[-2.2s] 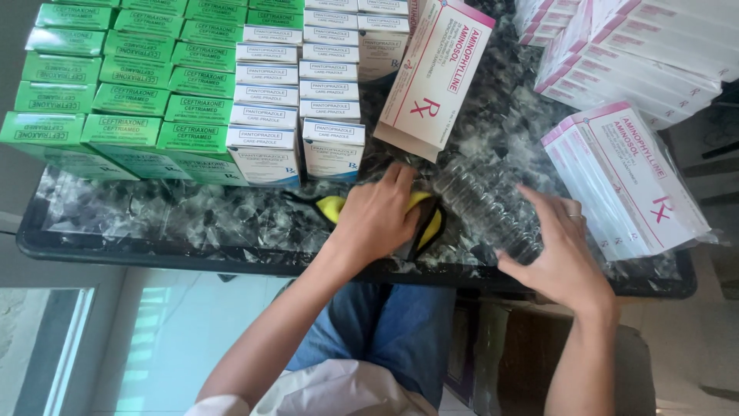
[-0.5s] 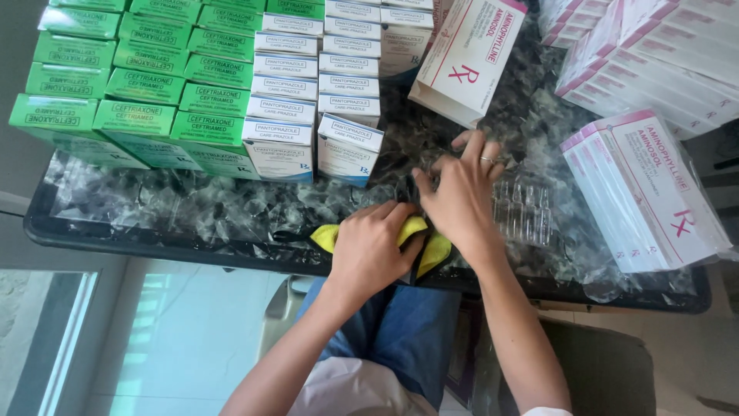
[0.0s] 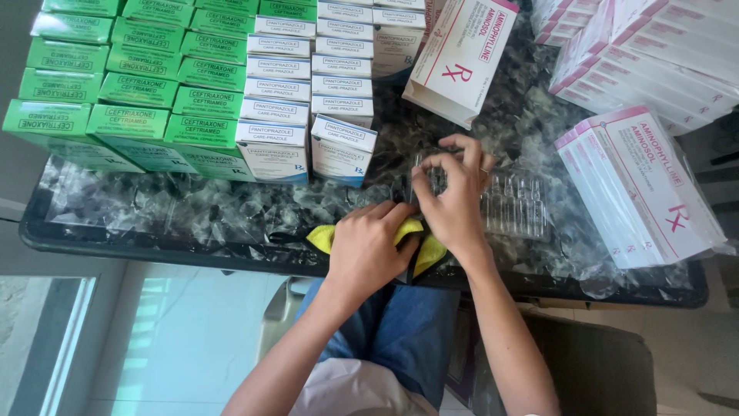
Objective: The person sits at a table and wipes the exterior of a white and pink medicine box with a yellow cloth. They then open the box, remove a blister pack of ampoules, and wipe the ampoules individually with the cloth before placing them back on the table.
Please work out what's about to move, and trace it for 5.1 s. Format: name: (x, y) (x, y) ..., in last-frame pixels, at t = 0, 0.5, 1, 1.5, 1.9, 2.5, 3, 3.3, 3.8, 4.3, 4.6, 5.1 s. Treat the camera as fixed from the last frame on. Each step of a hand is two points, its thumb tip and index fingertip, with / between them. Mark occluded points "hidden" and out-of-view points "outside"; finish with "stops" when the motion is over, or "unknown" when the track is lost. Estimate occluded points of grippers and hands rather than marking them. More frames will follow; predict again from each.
yellow and grey cloth: (385, 240) (409, 237) (442, 191) (454, 196) (433, 208) (431, 203) (425, 199) (448, 206) (447, 218) (417, 213) (379, 203) (377, 206)
clear glass ampoule: (425, 191) (494, 190) (544, 222) (475, 200) (457, 204) (450, 199) (444, 195) (458, 199) (482, 194) (505, 189) stops
left hand: (415, 241)/(410, 216) (417, 223)/(415, 211) (425, 152)/(444, 146) (450, 210)/(467, 179) (435, 206)/(445, 181) (411, 197)/(429, 173) (406, 190)/(423, 169) (442, 209)/(453, 179) (434, 199)/(451, 179) (423, 208)/(418, 198) (415, 184)/(430, 161) (453, 236)/(415, 190)
right hand: (414, 176)/(424, 176) (491, 190)/(497, 178) (559, 230)/(572, 213) (474, 200)/(498, 193) (451, 207)/(465, 196) (446, 203)/(462, 192) (438, 208)/(454, 190) (459, 203)/(473, 194) (478, 195)/(480, 186) (543, 189)/(528, 188) (549, 184)/(537, 181) (558, 182)/(539, 182)

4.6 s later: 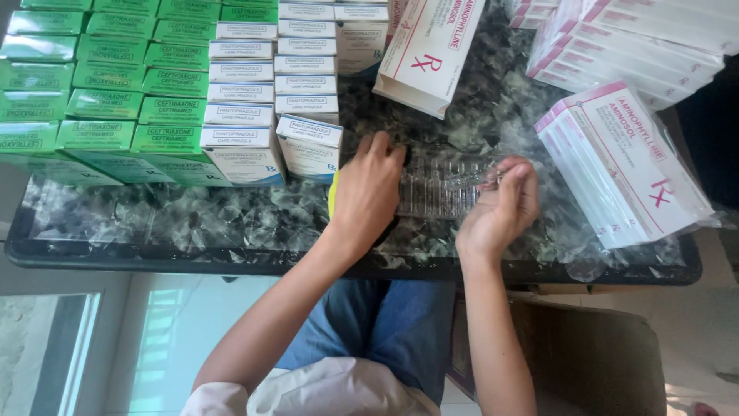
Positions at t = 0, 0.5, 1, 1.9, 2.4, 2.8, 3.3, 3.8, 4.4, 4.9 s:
yellow and grey cloth: (352, 199) (351, 201) (346, 210) (372, 220) (369, 218) (365, 217) (367, 221) (369, 218) stops
clear glass ampoule: (471, 184) (473, 181) (467, 177) (426, 194) (420, 190) (407, 184) (408, 182) (412, 172) (409, 172) (398, 186)
left hand: (387, 177)/(400, 153) (430, 227)/(388, 183) (393, 215)/(387, 208) (405, 224)/(394, 206) (398, 222)/(383, 204) (388, 214)/(383, 200) (385, 214)/(381, 205) (381, 203)/(380, 187) (371, 194)/(374, 193) (371, 194)/(377, 192)
right hand: (519, 168)/(508, 166) (528, 165)/(510, 166) (524, 164)/(505, 165) (452, 173)/(459, 161) (438, 177)/(446, 157) (407, 208)/(423, 155) (388, 212)/(418, 152) (391, 199)/(440, 131) (409, 211)/(393, 130) (407, 215)/(396, 164)

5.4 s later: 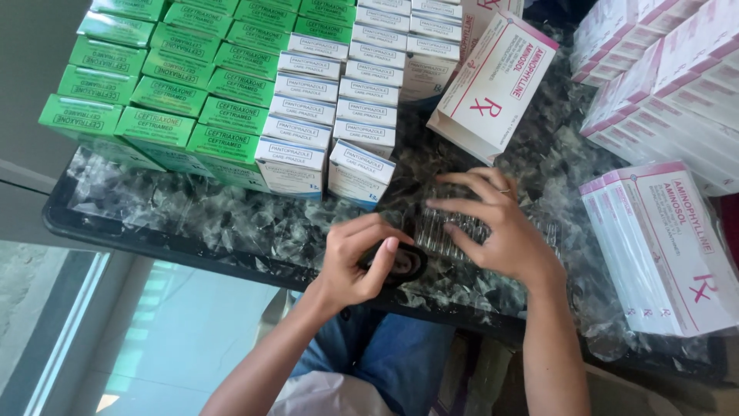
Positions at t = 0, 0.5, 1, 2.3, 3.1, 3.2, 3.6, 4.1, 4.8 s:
yellow and grey cloth: (398, 261) (394, 257) (396, 260) (406, 265) (425, 254) (432, 254) (434, 257) (433, 259) (438, 251)
clear glass ampoule: hidden (435, 220) (435, 220) (445, 226) (462, 223) (460, 220) (463, 204) (459, 206) (469, 188)
left hand: (391, 237)/(402, 240) (392, 239)/(402, 240) (396, 243)/(400, 242) (417, 255)/(409, 251) (435, 211)/(438, 223) (407, 189)/(439, 202) (437, 216)/(455, 203) (439, 230)/(438, 212) (453, 195)/(462, 207)
right hand: (440, 235)/(428, 204) (464, 212)/(443, 204) (457, 212)/(437, 203) (463, 217)/(456, 206) (490, 198)/(484, 197) (486, 192)/(483, 193) (465, 202)/(468, 194) (454, 210)/(459, 201) (469, 186)/(468, 186)

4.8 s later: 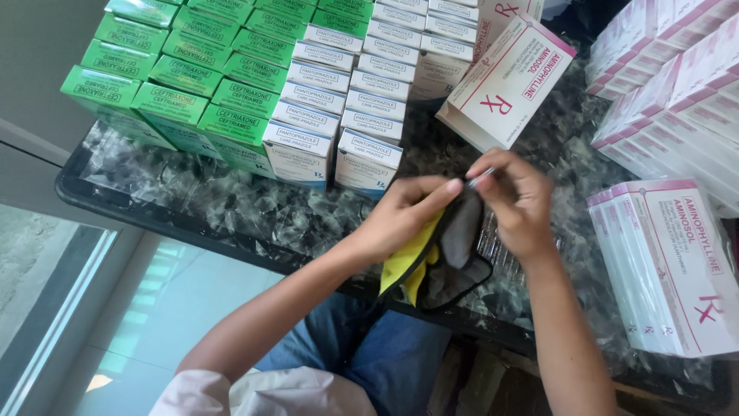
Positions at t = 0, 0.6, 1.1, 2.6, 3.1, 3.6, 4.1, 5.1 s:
yellow and grey cloth: (436, 246) (449, 223) (445, 240) (445, 236) (439, 233) (439, 234) (441, 241) (378, 274)
clear glass ampoule: (471, 184) (475, 202) (474, 175) (492, 169) (483, 158) (484, 155) (482, 174) (430, 213)
left hand: (454, 190)/(463, 204) (445, 163)/(464, 160) (459, 182)/(473, 170) (467, 193)/(472, 190) (460, 187)/(459, 176) (459, 190)/(456, 177) (464, 189)/(459, 195) (391, 242)/(363, 250)
right hand: (471, 182)/(470, 182) (490, 171)/(485, 163) (474, 189)/(490, 184) (518, 153)/(527, 140) (455, 203)/(487, 140) (465, 192)/(488, 143) (473, 204)/(508, 142) (435, 256)/(453, 198)

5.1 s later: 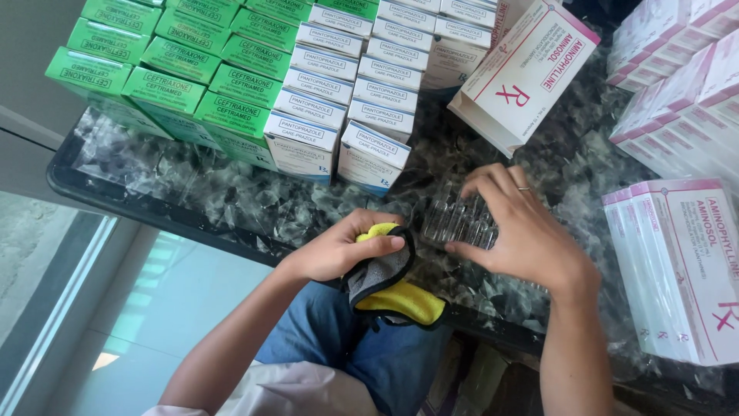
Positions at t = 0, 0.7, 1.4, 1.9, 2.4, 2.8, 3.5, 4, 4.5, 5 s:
yellow and grey cloth: (388, 275) (387, 275) (387, 274) (388, 272) (388, 272) (400, 265) (438, 260) (431, 265) (435, 263) (437, 264)
clear glass ampoule: hidden (456, 225) (456, 225) (456, 225) (458, 223) (489, 218) (500, 195) (478, 205) (480, 208) (485, 217)
left hand: (403, 242)/(373, 250) (403, 244)/(379, 254) (404, 241)/(374, 250) (405, 240)/(373, 249) (404, 238)/(370, 247) (391, 218)/(407, 208) (442, 198)/(476, 201) (455, 222)/(456, 211) (459, 225)/(465, 204) (450, 216)/(461, 218)
right hand: (447, 257)/(468, 196) (450, 259)/(456, 222) (485, 220)/(465, 209) (488, 218)/(468, 205) (483, 217)/(469, 202) (493, 224)/(494, 216) (497, 194)/(500, 190) (473, 211)/(478, 200) (474, 212)/(483, 203) (485, 219)/(490, 212)

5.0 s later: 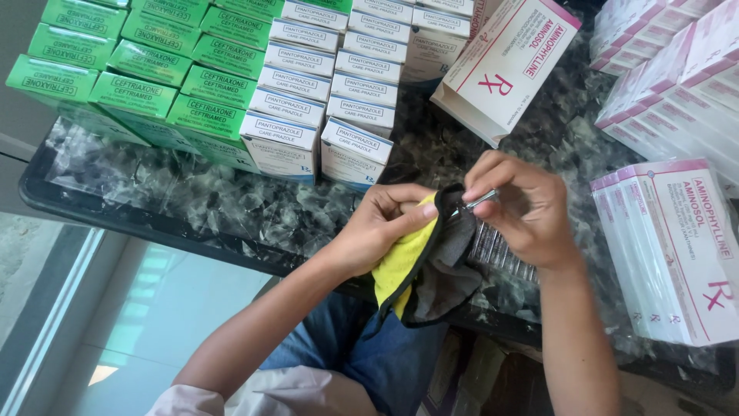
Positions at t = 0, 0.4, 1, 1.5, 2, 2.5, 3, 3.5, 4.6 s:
clear glass ampoule: (468, 207) (456, 208) (439, 219) (446, 201) (446, 195) (457, 194) (475, 178) (483, 177) (461, 166)
left hand: (434, 208)/(445, 209) (420, 186)/(442, 187) (426, 195)/(444, 210) (426, 194)/(457, 198) (433, 196)/(452, 214) (433, 194)/(454, 222) (436, 201)/(450, 224) (445, 211)/(456, 218) (436, 207)/(432, 215)
right hand: (468, 210)/(473, 202) (457, 209)/(458, 200) (429, 241)/(456, 216) (437, 199)/(445, 192) (445, 199)/(442, 188) (469, 191)/(468, 187) (499, 163)/(495, 153) (511, 162)/(511, 144) (440, 225)/(465, 152)

